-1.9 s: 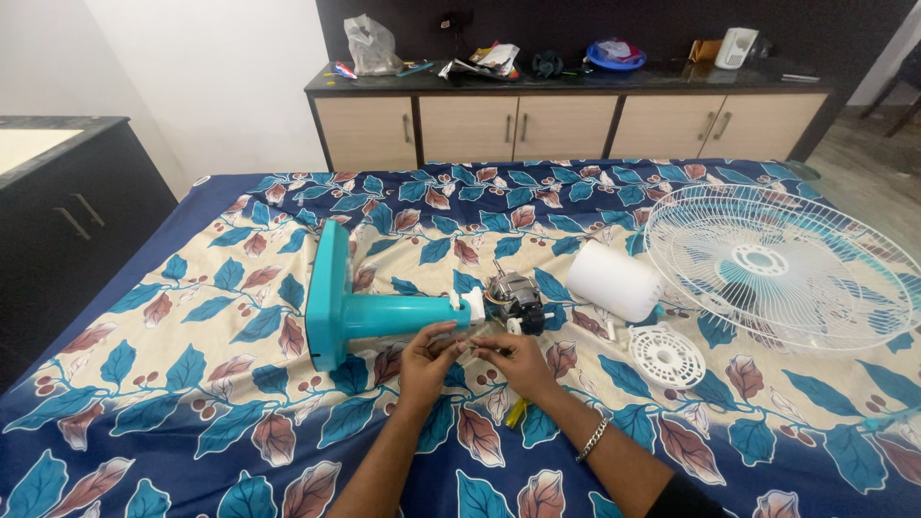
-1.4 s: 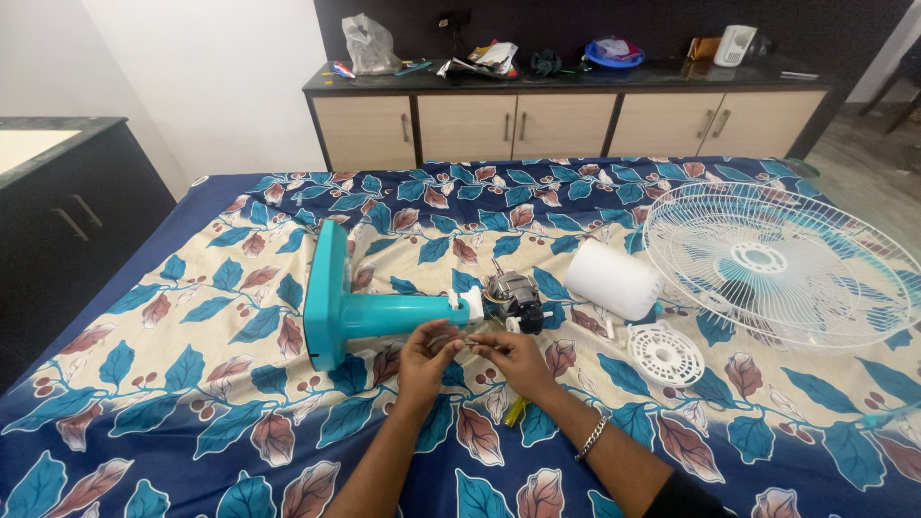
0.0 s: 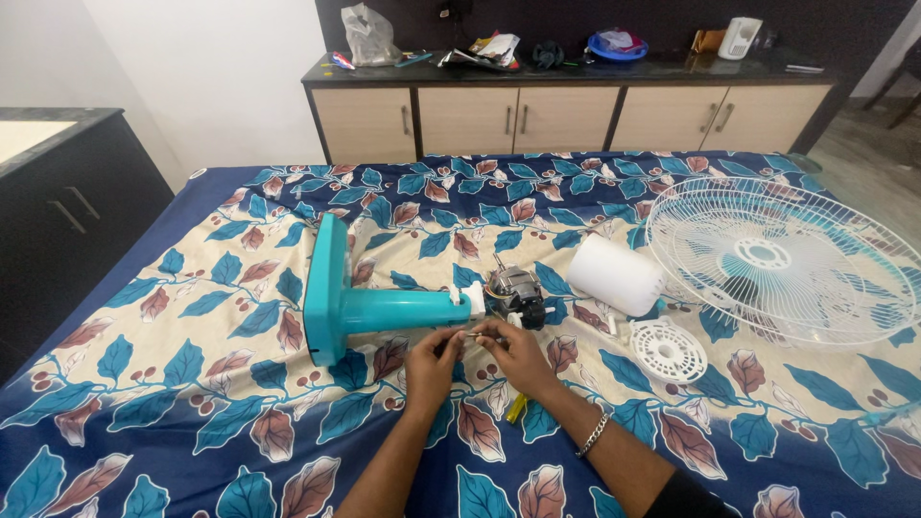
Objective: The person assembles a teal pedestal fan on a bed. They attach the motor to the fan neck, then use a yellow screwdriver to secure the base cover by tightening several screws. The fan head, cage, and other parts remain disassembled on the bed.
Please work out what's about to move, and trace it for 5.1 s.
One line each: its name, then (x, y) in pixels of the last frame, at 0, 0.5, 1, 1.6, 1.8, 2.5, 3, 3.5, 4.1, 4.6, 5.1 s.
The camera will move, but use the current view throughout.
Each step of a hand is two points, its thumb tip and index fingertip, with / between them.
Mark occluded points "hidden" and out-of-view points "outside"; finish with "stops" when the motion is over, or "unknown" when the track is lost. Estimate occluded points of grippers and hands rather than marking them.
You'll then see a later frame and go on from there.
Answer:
thin metal bolt: (471, 334) (470, 333) (469, 330) (468, 329) (468, 327) (468, 326) (470, 327) (473, 334) (600, 290) (698, 327) hidden
white plastic neck joint: (475, 298) (475, 298) (475, 298) (475, 298) (475, 298) (475, 298) (475, 298) (475, 298) (485, 291) (499, 273) (472, 311)
left hand: (461, 335)/(464, 331) (464, 339)/(466, 331) (458, 334)/(459, 323) (453, 331)/(456, 323) (453, 331)/(456, 323) (454, 332)/(457, 324) (455, 331)/(459, 324) (462, 343)/(468, 339) (507, 290)/(507, 271) (503, 278)/(505, 265) (427, 349)/(427, 280)
right hand: (479, 340)/(474, 332) (478, 340)/(472, 331) (487, 334)/(482, 316) (473, 348)/(474, 351) (483, 347)/(476, 331) (495, 345)/(475, 326) (496, 341)/(482, 355) (476, 336)/(470, 320) (607, 297)/(604, 283) (704, 331)/(706, 326) (641, 325)/(652, 318)

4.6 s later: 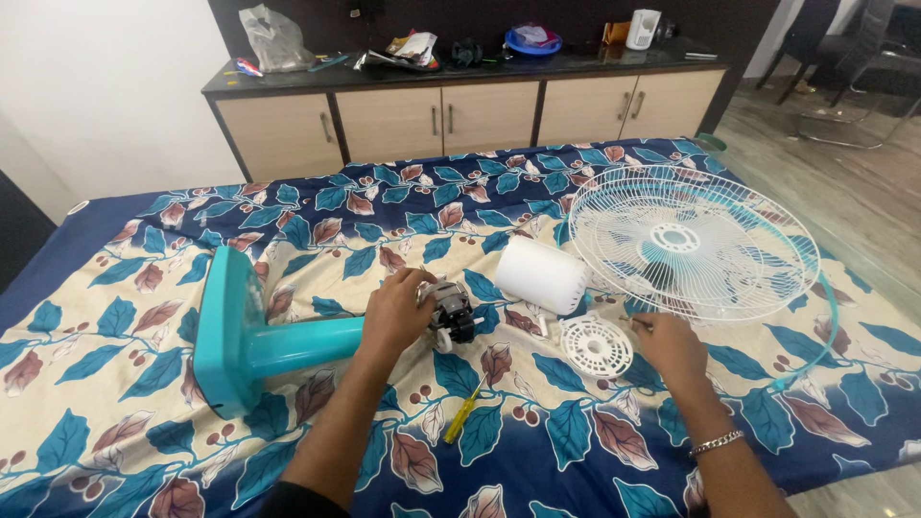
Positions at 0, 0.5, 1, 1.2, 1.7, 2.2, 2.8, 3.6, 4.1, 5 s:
teal fan stand with black base cover: (262, 342) (266, 340) (272, 325) (267, 318) (261, 343) (260, 347) (258, 349) (266, 333) (271, 330) (273, 329)
small white plastic knob: (327, 356) (327, 356) (327, 356) (327, 356) (327, 356) (312, 398) (319, 395) (319, 404) (323, 405) (329, 407)
white plastic neck joint: (424, 294) (396, 341) stops
left hand: (431, 297)/(432, 282) (360, 380)/(354, 306) (326, 365)/(351, 317) (321, 359)/(353, 315) (326, 363)/(353, 329) (328, 386)/(349, 337) (328, 376)/(353, 331) (367, 388)/(374, 358) (372, 359)/(363, 356) (356, 390)/(373, 353)
right hand: (633, 323)/(634, 317) (571, 327)/(583, 317) (484, 348)/(482, 355) (475, 369)/(472, 373) (384, 379)/(398, 350) (363, 380)/(370, 350) (363, 380)/(372, 354) (385, 371)/(376, 362) (366, 402)/(383, 367) (360, 397)/(387, 357)

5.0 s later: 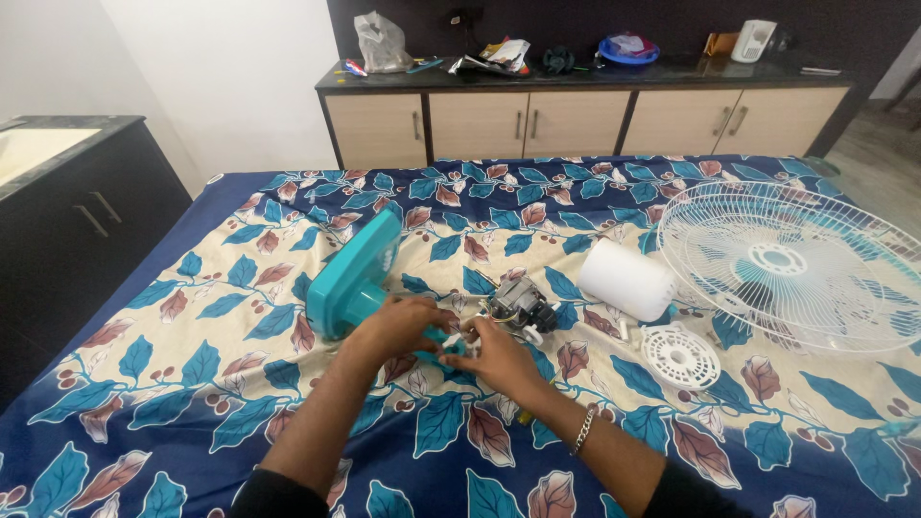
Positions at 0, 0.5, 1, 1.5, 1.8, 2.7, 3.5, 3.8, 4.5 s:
teal fan stand with black base cover: (368, 292) (363, 300) (356, 306) (356, 305) (354, 305) (349, 314) (358, 307) (354, 305) (348, 313)
small white plastic knob: (453, 341) hidden hidden hidden hidden hidden hidden (443, 347) (441, 357)
left hand: (434, 358)/(451, 328) (416, 374)/(429, 317) (427, 377)/(430, 319) (428, 376)/(429, 318) (426, 376)/(426, 320) (441, 370)/(425, 319) (436, 364)/(427, 315) (442, 367)/(425, 316) (445, 367)/(424, 317)
right hand: (440, 363)/(465, 332) (456, 367)/(448, 368) (451, 360)/(435, 361) (446, 364)/(445, 347) (436, 354)/(459, 324) (449, 369)/(430, 363) (419, 360)/(439, 324) (444, 354)/(439, 339) (442, 373)/(445, 352)

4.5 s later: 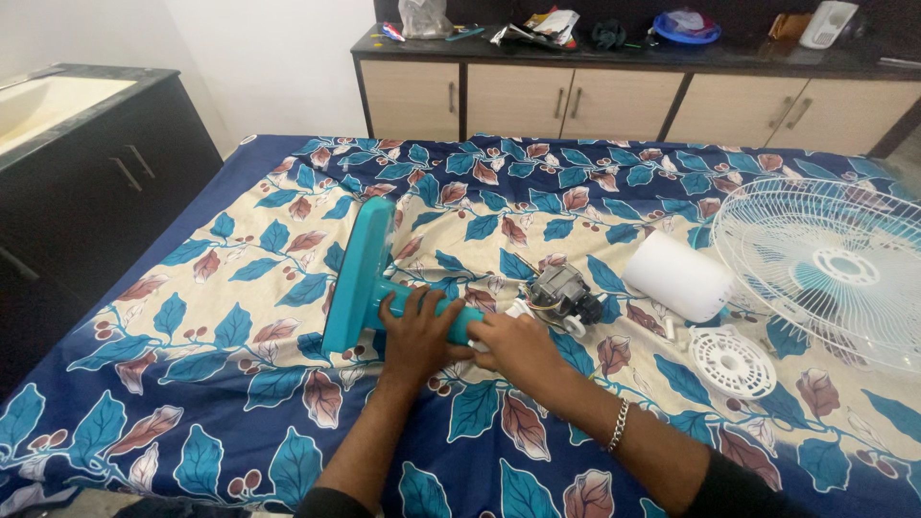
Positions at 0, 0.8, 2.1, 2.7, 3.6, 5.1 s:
teal fan stand with black base cover: (380, 291) (392, 280) (404, 276) (408, 271) (400, 267) (399, 262)
metal fan motor: (563, 292) (563, 292) (563, 292) (564, 294) (551, 281) (540, 214)
small white plastic knob: (475, 344) (676, 295) (721, 312) (756, 354) stops
left hand: (477, 354)/(459, 301) (479, 350)/(462, 299) (485, 304)/(469, 250) (405, 252)/(385, 208) (523, 296)/(557, 254) (519, 244)/(525, 203)
right hand: (476, 360)/(480, 339) (677, 307)/(685, 295) (723, 324)/(743, 318) (555, 334)/(597, 280) (555, 309)/(573, 272) (454, 318)/(455, 282)

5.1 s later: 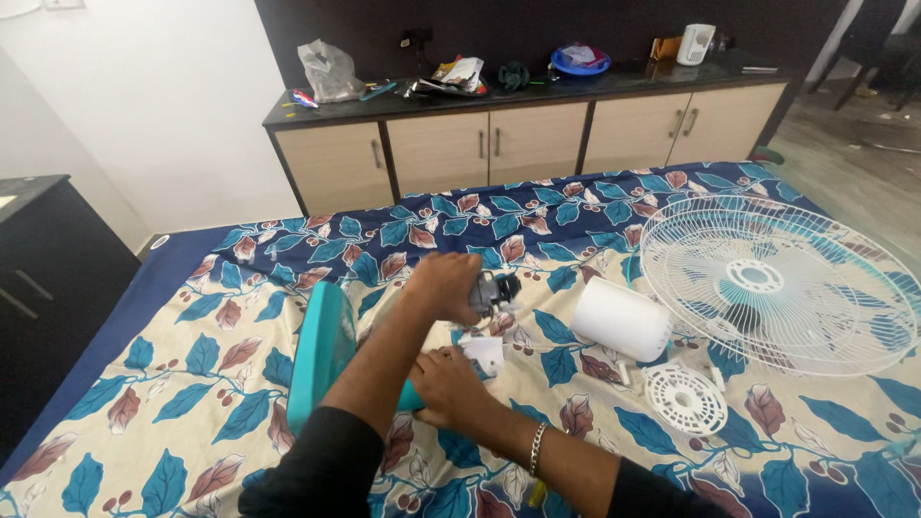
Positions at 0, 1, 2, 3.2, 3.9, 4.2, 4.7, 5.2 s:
teal fan stand with black base cover: (345, 367) (469, 357) (457, 360) (493, 350) stops
metal fan motor: (486, 289) (392, 291) (393, 308) (399, 331) stops
yellow screwdriver: (538, 494) (538, 494) (538, 494) (546, 462) (618, 375) (603, 379) (503, 393) (485, 400)
left hand: (471, 320)/(469, 276) (413, 292)/(362, 266) (391, 307)/(359, 300) (460, 381)/(445, 364) (436, 386)/(425, 367) (432, 386)/(424, 368) (431, 385)/(408, 357) (441, 370)/(431, 345)
right hand: (417, 414)/(411, 373) (501, 327)/(458, 315) (510, 313)/(499, 295) (559, 476)/(546, 460) (598, 391)/(601, 377) (583, 395)/(585, 386) (491, 406)/(500, 381) (474, 413)/(485, 393)

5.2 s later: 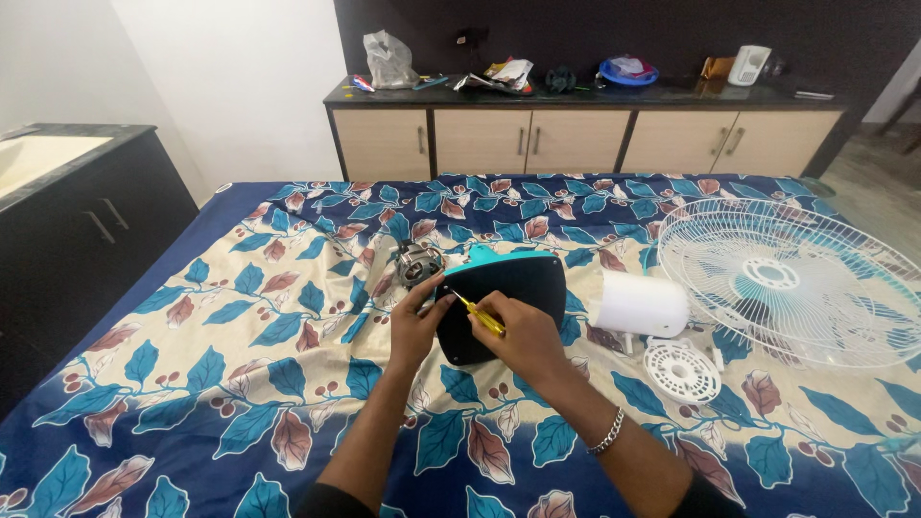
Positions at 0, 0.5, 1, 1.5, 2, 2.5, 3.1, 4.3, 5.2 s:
yellow screwdriver: (482, 315) (475, 314) (472, 316) (448, 303) (441, 307) (445, 305) (449, 313) (458, 300) (454, 304)
right hand: (471, 321)/(482, 309) (465, 322)/(473, 312) (460, 322)/(463, 309) (453, 332)/(442, 321) (440, 341)/(444, 321) (457, 340)/(434, 319) (450, 358)/(432, 345) (460, 340)/(454, 321) (458, 337)/(452, 316)

